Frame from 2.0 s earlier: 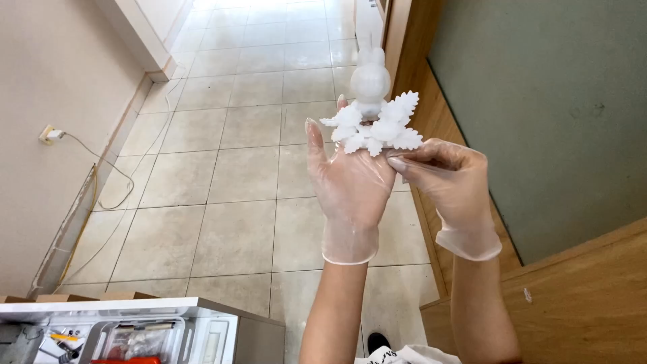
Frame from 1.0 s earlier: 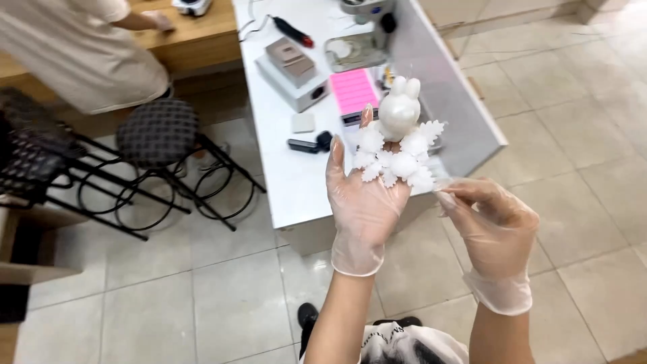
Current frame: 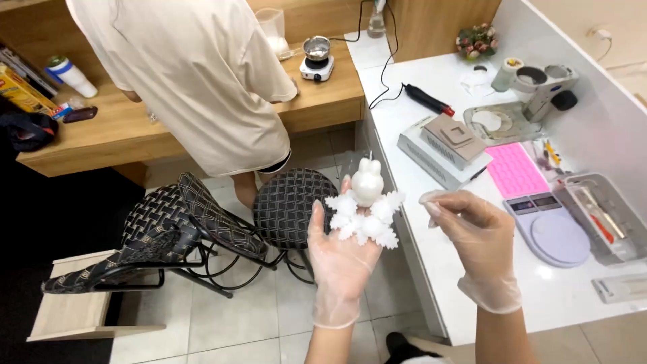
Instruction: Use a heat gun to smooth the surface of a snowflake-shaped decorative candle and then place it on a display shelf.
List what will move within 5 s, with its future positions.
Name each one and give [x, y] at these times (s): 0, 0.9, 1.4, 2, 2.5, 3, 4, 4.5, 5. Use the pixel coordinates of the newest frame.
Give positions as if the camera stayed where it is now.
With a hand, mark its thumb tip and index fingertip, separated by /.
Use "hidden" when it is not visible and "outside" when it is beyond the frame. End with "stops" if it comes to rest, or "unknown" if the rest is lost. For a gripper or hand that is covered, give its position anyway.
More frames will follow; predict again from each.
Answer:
white snowflake candle with bunny top: [366, 205] [319, 107] [314, 85] [308, 60] [382, 86] [573, 220] outside outside outside
left hand: [315, 204]/[349, 177] [287, 103]/[310, 89] unknown
right hand: [432, 209]/[430, 203] [340, 57]/[342, 61] [283, 31]/[286, 31] outside [460, 93]/[454, 96] outside outside outside outside

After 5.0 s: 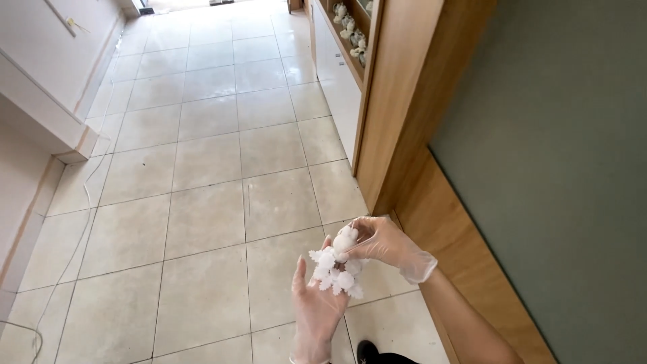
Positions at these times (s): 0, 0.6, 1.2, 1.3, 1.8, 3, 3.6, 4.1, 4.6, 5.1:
white snowflake candle with bunny top: [338, 264] [305, 113] [325, 58] [329, 54] [358, 46] [390, 72] stops
left hand: [300, 259]/[328, 240] [277, 89]/[296, 86] [308, 32]/[323, 35] [315, 29]/[328, 33] [339, 29]/[349, 38] [326, 19]/[334, 30] [325, 19]/[333, 31] [326, 20]/[333, 32] [327, 23]/[334, 34] [330, 30]/[336, 40]
right hand: [343, 258]/[344, 237] [298, 89]/[306, 90] [321, 33]/[327, 38] [327, 32]/[334, 35] [358, 26]/[364, 28] [387, 57]/[395, 57] [392, 56]/[396, 56] [393, 51]/[399, 54] [395, 41]/[404, 36] [366, 58]/[364, 61]

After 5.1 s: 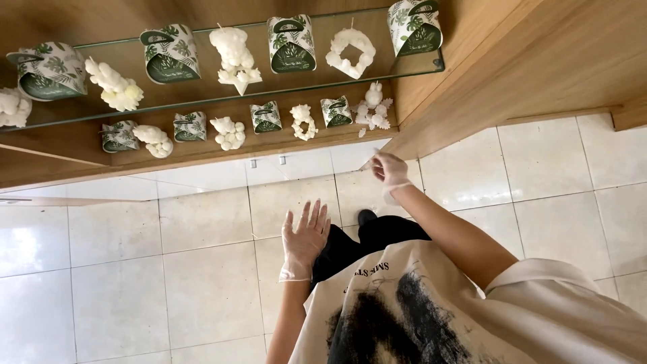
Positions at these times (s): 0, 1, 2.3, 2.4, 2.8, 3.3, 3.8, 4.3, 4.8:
white snowflake candle with bunny top: [373, 107] [373, 107] [373, 107] [373, 107] [362, 121] [370, 123] [441, 173] [632, 308] outside
small white wax leaf piece: [362, 132] [365, 133] [316, 203] [302, 219] [290, 243] [295, 237] hidden hidden hidden
left hand: [289, 212]/[309, 200] [279, 228]/[297, 215] [318, 206]/[321, 198] [303, 221]/[307, 211] [290, 242]/[301, 238] [295, 237]/[305, 235] [343, 228]/[351, 226] [541, 281]/[549, 280] outside
right hand: [370, 152]/[370, 157] [363, 130]/[365, 138] [354, 197]/[351, 184] [355, 140]/[363, 119] [358, 118]/[360, 102] [366, 117]/[374, 110] [448, 180]/[457, 162] outside outside

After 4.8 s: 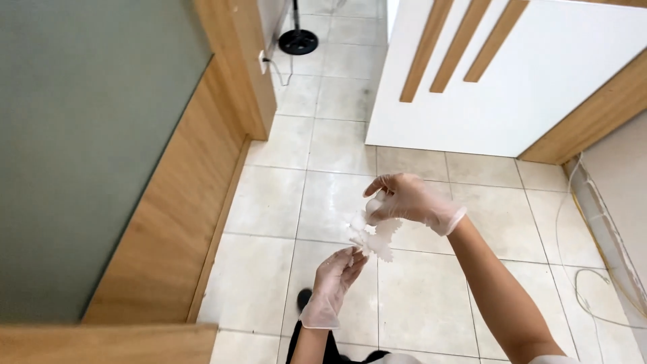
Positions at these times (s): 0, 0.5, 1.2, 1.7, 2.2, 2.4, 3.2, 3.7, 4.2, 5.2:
white snowflake candle with bunny top: [374, 226] [417, 60] outside outside outside outside outside outside stops
left hand: [347, 252]/[355, 250] [356, 139]/[363, 142] outside outside outside outside outside outside outside outside
right hand: [369, 221]/[368, 197] [423, 57]/[422, 45] outside outside outside outside [556, 12]/[563, 19] [565, 8]/[577, 13] outside outside

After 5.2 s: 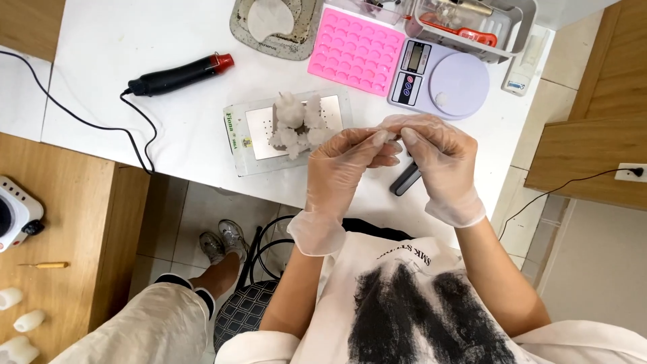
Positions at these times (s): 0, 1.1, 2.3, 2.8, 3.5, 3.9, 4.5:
black heat gun with red nozzle: [181, 76] [181, 76] [258, 90] outside [251, 0] [255, 1] [299, 27]
small white wax leaf piece: [391, 135] [285, 156] [251, 136] [255, 137] [268, 148] [277, 128] [282, 128]
left hand: [378, 137]/[383, 134] [276, 161]/[284, 154] [247, 138]/[242, 129] [251, 145]/[251, 137] [261, 153]/[263, 147] [267, 135]/[270, 126] [272, 134]/[273, 129]
right hand: [405, 134]/[394, 129] [355, 87]/[342, 72] [269, 109]/[269, 75] [231, 9]/outside outside outside outside

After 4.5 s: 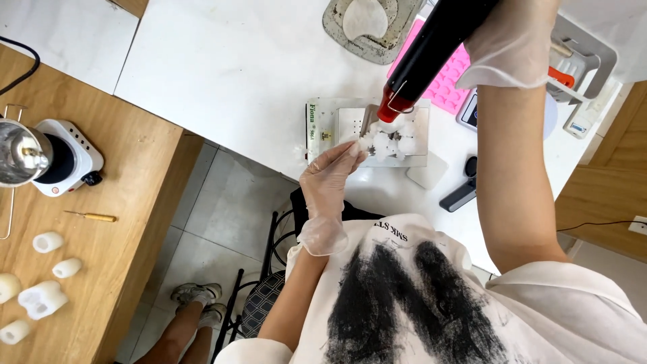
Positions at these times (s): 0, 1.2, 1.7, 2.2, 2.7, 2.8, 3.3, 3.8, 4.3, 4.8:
white snowflake candle with bunny top: [390, 139] [390, 139] [390, 139] [390, 139] [378, 111] [377, 111] [397, 123] stops
black heat gun with red nozzle: [433, 53] [457, 61] [461, 88] [452, 107] [461, 116] [462, 118] [473, 104] [443, 41] [436, 41] [450, 35]
small white wax leaf piece: [363, 144] [373, 159] [372, 163] [372, 161] [378, 169] [376, 167] [358, 160] [358, 131] [363, 130] [368, 129]
left hand: [353, 149]/[351, 143] [369, 161]/[363, 144] [367, 164]/[356, 146] [369, 162]/[358, 144] [373, 171]/[358, 140] [371, 169]/[355, 137] [352, 161]/[348, 143] [350, 135]/[347, 129] [356, 137]/[354, 133] [361, 137]/[358, 131]
right hand: [464, 9]/[459, 20] outside [444, 6]/[429, 44] [421, 46]/[416, 76] [427, 58]/[423, 85] [428, 59]/[423, 88] [485, 26]/[444, 78] outside/[489, 3] outside [584, 2]/[492, 26]

